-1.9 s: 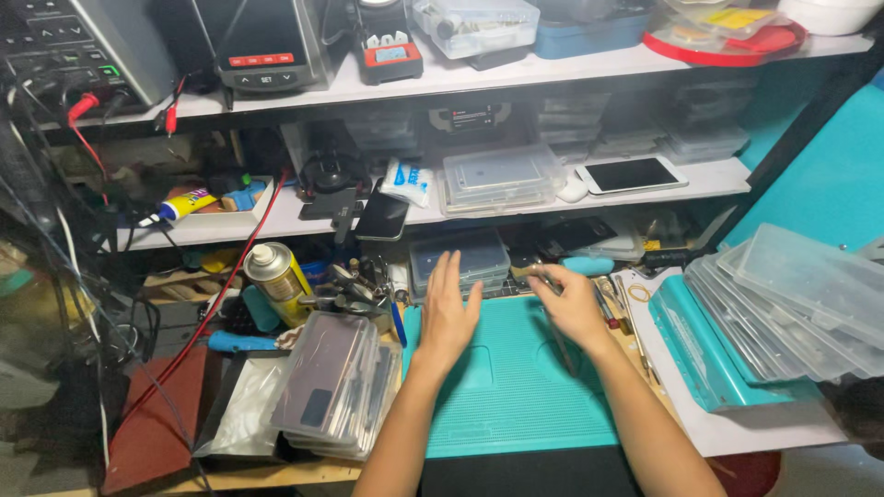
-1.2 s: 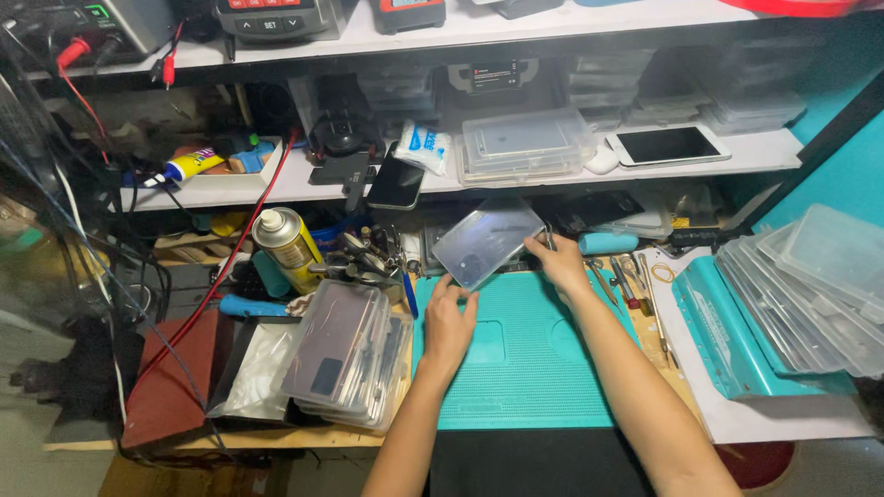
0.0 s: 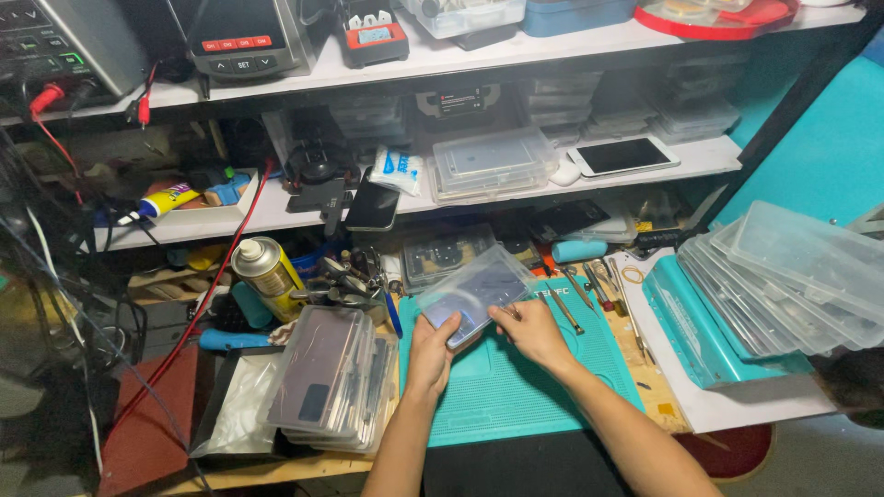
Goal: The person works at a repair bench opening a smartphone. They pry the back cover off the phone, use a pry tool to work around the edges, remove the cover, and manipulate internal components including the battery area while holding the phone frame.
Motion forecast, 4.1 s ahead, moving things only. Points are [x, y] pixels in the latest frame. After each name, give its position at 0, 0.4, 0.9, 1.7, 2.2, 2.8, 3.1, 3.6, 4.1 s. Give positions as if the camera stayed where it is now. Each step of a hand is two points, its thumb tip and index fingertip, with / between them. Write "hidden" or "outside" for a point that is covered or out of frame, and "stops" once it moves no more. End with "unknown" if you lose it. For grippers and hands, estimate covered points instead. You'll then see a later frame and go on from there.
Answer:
clear plastic hinged case: [474, 294] [485, 326] [479, 320] [481, 294] [480, 292] [489, 303] stops
smartphone body: [471, 300] [481, 330] [484, 323] [484, 323] [484, 315] [482, 276] [464, 271] [469, 280] [483, 281]
dark blue phone back cover: [471, 300] [481, 330] [484, 323] [484, 323] [484, 315] [483, 276] [466, 271] [471, 280] [489, 282]
metal tweezers: [512, 311] hidden hidden [504, 304] [509, 297] [534, 268] [518, 271] [527, 268] [536, 257]
left hand: [456, 312]/[453, 294] [459, 318]/[450, 301] [441, 317]/[420, 302] [448, 266]/[443, 249] [442, 251]/[436, 245] [419, 244]/[431, 238] [441, 265]/[498, 252] [482, 276]/[474, 244] [504, 292]/[488, 250]
right hand: [484, 307]/[499, 333] [504, 366]/[497, 329] [496, 282]/[494, 271] [502, 327]/[498, 289] [515, 332]/[509, 291] [510, 280]/[515, 273] [490, 274]/[485, 278] [497, 272]/[497, 249] [503, 261]/[503, 229]

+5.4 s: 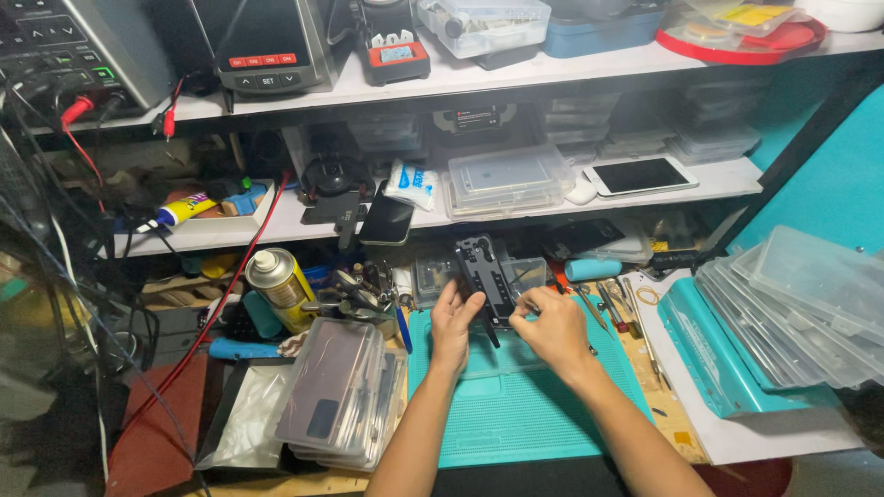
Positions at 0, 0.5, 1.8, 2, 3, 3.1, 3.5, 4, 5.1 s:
smartphone body: [477, 300] [456, 292] [467, 300] [478, 297] [473, 310] [474, 309] [462, 303] [424, 301] [436, 299]
dark blue phone back cover: [488, 280] [523, 272] [486, 339] stops
slim metal pry tool: [594, 309] hidden hidden hidden hidden hidden [569, 296] [500, 320] [504, 325]
metal tweezers: hidden [576, 279] [536, 308] [545, 305] hidden hidden hidden hidden hidden
small phone speaker module: hidden hidden [475, 351] [487, 346] [497, 351] [498, 350] [494, 339] [464, 321] [466, 318]
left hand: [482, 290]/[473, 265] [451, 282]/[463, 266] [446, 289]/[485, 272] [482, 297]/[497, 275] [482, 310]/[492, 293] [483, 316]/[489, 291] [471, 306]/[478, 282] [438, 303]/[433, 279] [449, 305]/[446, 283]
right hand: [516, 314]/[521, 305] [542, 285]/[546, 279] [535, 318]/[529, 301] [539, 314]/[533, 296] [567, 327]/[576, 323] [576, 320]/[580, 316] [566, 301]/[567, 291] [492, 321]/[489, 312] [494, 328]/[492, 318]

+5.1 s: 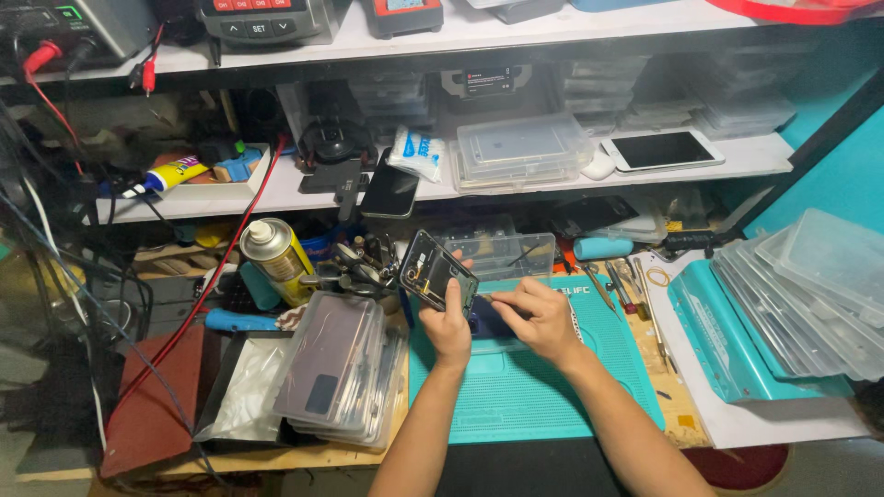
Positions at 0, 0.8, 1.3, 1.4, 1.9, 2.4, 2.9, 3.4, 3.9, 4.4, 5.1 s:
smartphone body: [439, 273] [423, 277] [425, 277] [425, 277] [467, 273] [462, 256] [464, 256] [472, 255] [475, 248] [470, 250] [468, 254]
slim metal pry tool: [508, 302] [506, 304] [506, 304] [506, 304] [512, 302] [512, 293] [519, 292] stops
left hand: [452, 280]/[450, 257] [440, 279]/[434, 253] [440, 279]/[435, 254] [440, 281]/[436, 255] [479, 287]/[474, 271] [481, 282]/[480, 276] [482, 283]/[485, 280] stops
right hand: [498, 305]/[497, 294] [497, 306]/[495, 294] [495, 305]/[494, 294] [495, 306]/[494, 295] [509, 292]/[505, 304] [513, 285]/[502, 288] [509, 293]/[505, 281] [522, 286]/[511, 289] [520, 284]/[511, 279] [517, 284]/[509, 281] [515, 291]/[510, 281]

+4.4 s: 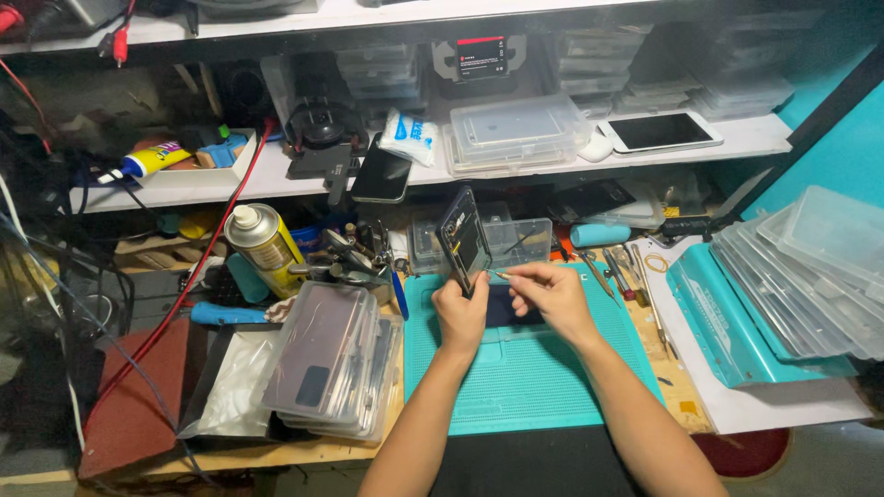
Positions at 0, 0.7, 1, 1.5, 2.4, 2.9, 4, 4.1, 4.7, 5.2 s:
smartphone body: [464, 240] [462, 245] [457, 241] [460, 240] [413, 242] [445, 247] [441, 247] [440, 247] [432, 247] [442, 255]
slim metal pry tool: [517, 279] [520, 283] [522, 283] [518, 281] [538, 260] [495, 255] [555, 259] [566, 257] [528, 287] [528, 290]
small phone speaker module: hidden hidden hidden hidden [453, 252] hidden [484, 275] [484, 276] [482, 274] [496, 255]
left hand: [484, 273]/[481, 276] [481, 275]/[481, 276] [480, 272]/[482, 274] [478, 272]/[482, 276] [449, 257]/[454, 245] [477, 268]/[478, 259] [485, 275]/[488, 273] [487, 276]/[491, 274] [467, 264]/[484, 266] [480, 267]/[494, 250]
right hand: [512, 275]/[504, 272] [510, 281]/[504, 272] [510, 282]/[505, 277] [508, 278]/[503, 271] [525, 266]/[519, 254] [486, 259]/[486, 251] [548, 250]/[544, 256] [563, 252]/[552, 253] [525, 291]/[517, 275] [525, 295]/[518, 274]

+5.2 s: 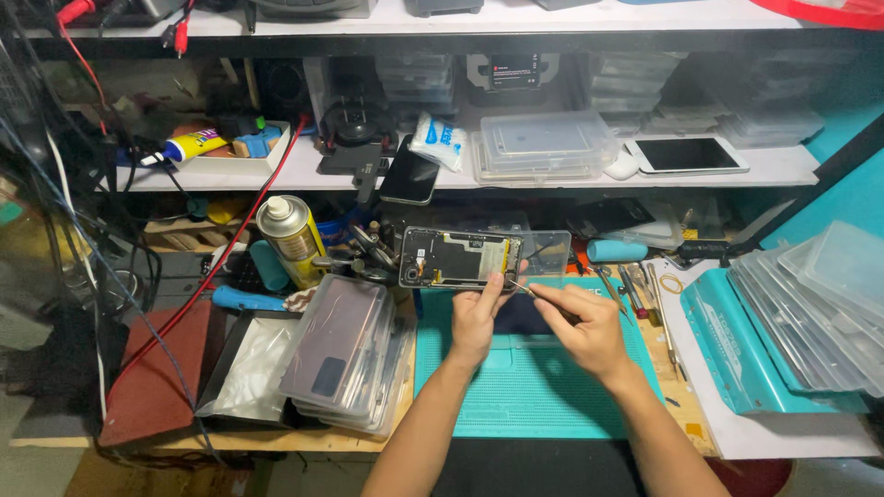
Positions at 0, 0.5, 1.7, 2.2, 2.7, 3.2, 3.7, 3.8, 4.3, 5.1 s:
smartphone body: [460, 260] [455, 259] [472, 273] [451, 260] [454, 262] [516, 288] [496, 290] [500, 290] [495, 284] [446, 263]
slim metal pry tool: [543, 301] [549, 298] [542, 289] [527, 282] [529, 283] [547, 286] [530, 285] [530, 286] [523, 292] [538, 283]
small phone speaker module: [512, 264] [510, 264] hidden [499, 259] [501, 260] hidden hidden hidden hidden [488, 260]
left hand: [497, 274]/[511, 258] [490, 270]/[506, 253] [503, 278]/[508, 268] [488, 273]/[498, 256] [489, 275]/[499, 258] [514, 289]/[509, 247] [499, 282]/[499, 251] [497, 284]/[498, 251] [493, 287]/[491, 252] [479, 271]/[485, 257]
right hand: [539, 305]/[534, 284] [543, 299]/[539, 279] [531, 289]/[527, 276] [526, 286]/[521, 279] [524, 284]/[519, 275] [530, 280]/[522, 282] [533, 273]/[515, 281] [526, 278]/[513, 283] [522, 278]/[513, 290] [529, 286]/[523, 277]

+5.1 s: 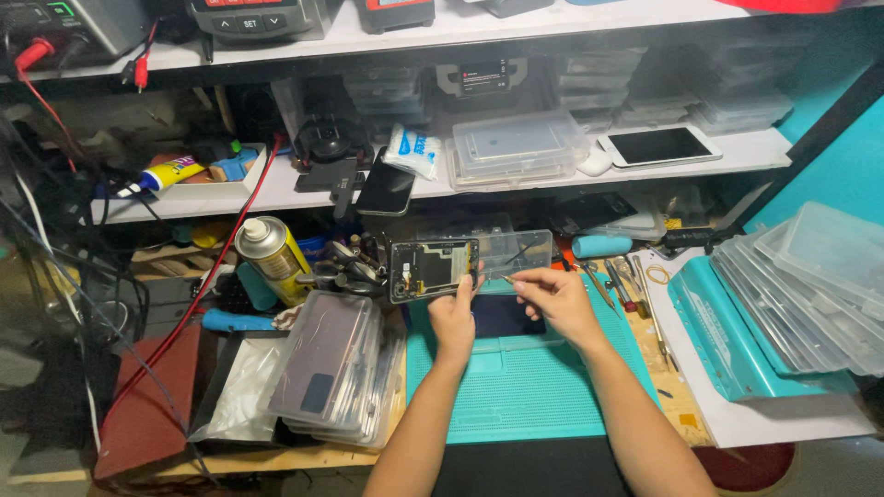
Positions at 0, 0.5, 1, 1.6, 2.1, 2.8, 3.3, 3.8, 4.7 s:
smartphone body: [434, 269] [417, 269] [438, 261] [462, 266] [468, 267] [517, 312] [465, 252] [454, 257] [464, 262]
slim metal pry tool: [528, 283] [543, 292] [565, 303] [547, 258] [547, 258] [569, 246] [535, 267] [572, 271] [519, 295]
small phone speaker module: [475, 264] [460, 263] [491, 272] [522, 326] [522, 326] [522, 326] [522, 326] [522, 326] hidden
left hand: [467, 275]/[472, 261] [454, 275]/[461, 259] [474, 281]/[488, 270] [476, 299]/[495, 264] [476, 302]/[495, 257] [509, 310]/[543, 322] [497, 271]/[498, 258] [489, 277]/[495, 264] [484, 278]/[487, 279]
right hand: [518, 286]/[512, 278] [536, 294]/[524, 290] [563, 296]/[541, 289] [541, 273]/[538, 272] [545, 262]/[542, 265] [552, 251]/[541, 253] [516, 267]/[519, 277] [572, 255]/[555, 265] [514, 295]/[506, 289]

